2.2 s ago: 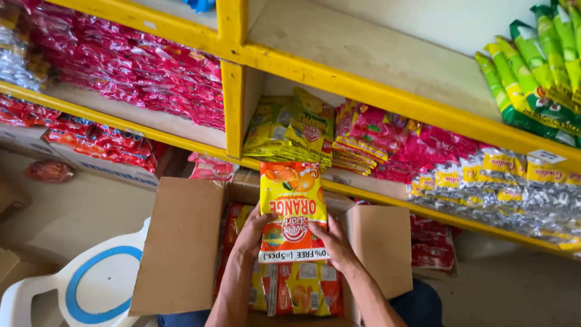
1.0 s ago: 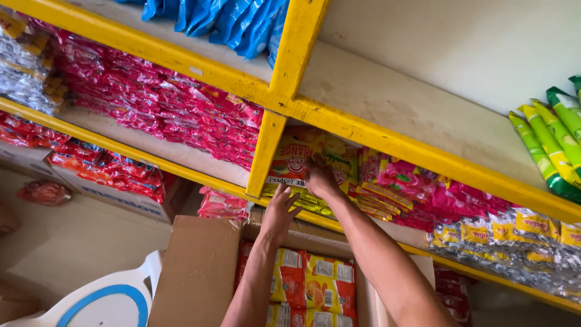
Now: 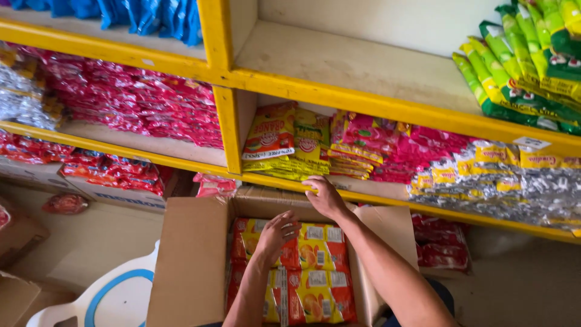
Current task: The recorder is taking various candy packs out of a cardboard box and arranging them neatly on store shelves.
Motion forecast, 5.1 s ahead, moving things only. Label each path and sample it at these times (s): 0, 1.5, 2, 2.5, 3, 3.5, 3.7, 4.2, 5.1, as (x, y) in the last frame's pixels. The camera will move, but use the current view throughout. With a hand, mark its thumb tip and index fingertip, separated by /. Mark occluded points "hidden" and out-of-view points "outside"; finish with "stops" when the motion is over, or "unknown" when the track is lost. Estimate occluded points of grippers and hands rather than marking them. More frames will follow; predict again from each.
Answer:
bunch of orange candy packs: (319, 295) (321, 287) (320, 292) (308, 271) (309, 263) (299, 227) (304, 201) (304, 157) (311, 134)
left hand: (285, 216)/(292, 212) (299, 287)/(288, 278) (309, 287)/(306, 289) (296, 274)/(297, 262) (300, 271)/(294, 263) (293, 240)/(286, 226) (297, 213)/(290, 195) (295, 155)/(283, 147) (307, 155)/(313, 161)
right hand: (307, 192)/(304, 182) (326, 287)/(331, 274) (323, 289)/(322, 287) (313, 282)/(312, 253) (324, 263)/(317, 263) (318, 259)/(313, 254) (321, 234)/(316, 229) (317, 177)/(317, 172) (308, 140)/(311, 127)

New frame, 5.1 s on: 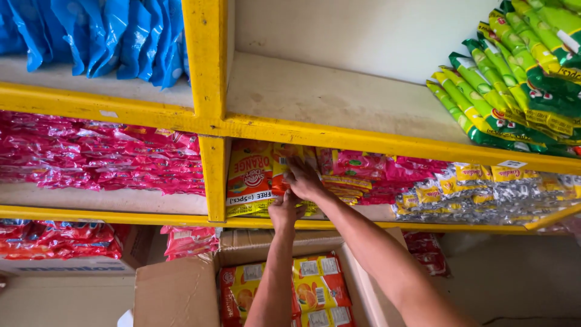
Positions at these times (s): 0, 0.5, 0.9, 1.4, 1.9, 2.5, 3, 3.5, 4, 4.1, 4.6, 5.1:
Sweet Dart orange candy pack: (247, 291) (247, 291) (247, 291) (247, 291) (247, 291) (257, 292) (284, 301) (311, 317) (309, 315) (308, 312) (301, 289) (261, 183)
left hand: (288, 190)/(295, 195) (290, 198)/(294, 196) (285, 238)/(287, 234) (281, 309)/(285, 304) (278, 326)/(282, 325) (250, 307)/(254, 304) (287, 303)/(290, 319) (281, 309)/(280, 320) (296, 319)/(292, 305) (295, 318)/(289, 302) (287, 301)/(281, 277) (209, 217)/(228, 198)
right hand: (288, 174)/(288, 158) (281, 174)/(282, 153) (292, 198)/(293, 182) (308, 275)/(305, 263) (323, 325)/(325, 310) outside (304, 320)/(305, 290) (322, 321)/(317, 315) (319, 323)/(316, 304) (320, 320)/(317, 300) (316, 299)/(313, 278) (280, 192)/(280, 175)

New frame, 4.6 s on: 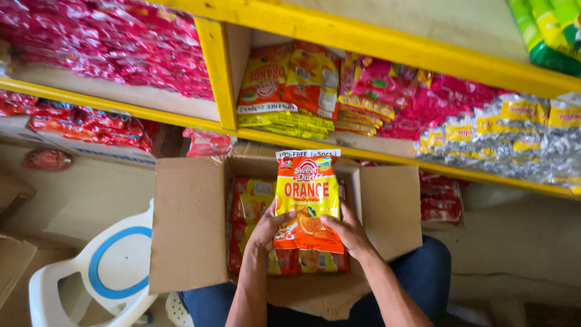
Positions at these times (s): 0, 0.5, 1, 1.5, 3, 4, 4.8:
Sweet Dart orange candy pack: (308, 202) (282, 93) (261, 82) (264, 82) (258, 77) stops
Sweet Dart orange candy pack: (322, 261) (322, 261) (322, 261) (322, 261) (322, 261) (317, 250) (321, 249)
left hand: (295, 213)/(292, 193) (227, 121)/(248, 106) (258, 108)/(264, 113) (254, 105)/(258, 120) (286, 240)/(290, 242) (299, 255)/(296, 258) (299, 233)/(304, 228)
right hand: (323, 216)/(323, 199) (303, 107)/(306, 90) (277, 95)/(270, 67) (260, 81)/(273, 49) (315, 242)/(311, 236) (326, 256)/(325, 247) (320, 241)/(317, 236)

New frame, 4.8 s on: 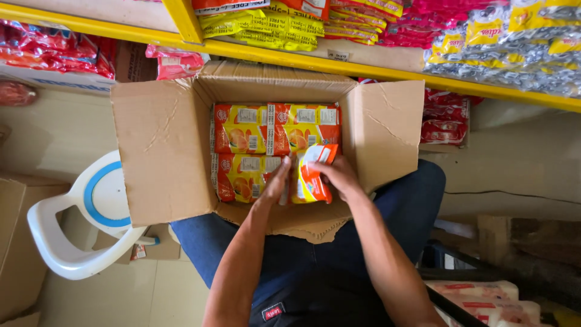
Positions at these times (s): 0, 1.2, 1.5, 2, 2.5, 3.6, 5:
Sweet Dart orange candy pack: (313, 174) (300, 157) (300, 127) (297, 33) outside outside outside
left hand: (291, 159)/(297, 153) (289, 169)/(289, 154) (287, 155)/(284, 127) (279, 56)/(269, 21) (283, 13)/(291, 21) (291, 26)/(298, 26) (285, 173)/(289, 173)
right hand: (313, 166)/(310, 161) (316, 176)/(316, 156) (322, 159)/(324, 129) (325, 64)/(332, 26) outside outside (314, 161)/(323, 132)

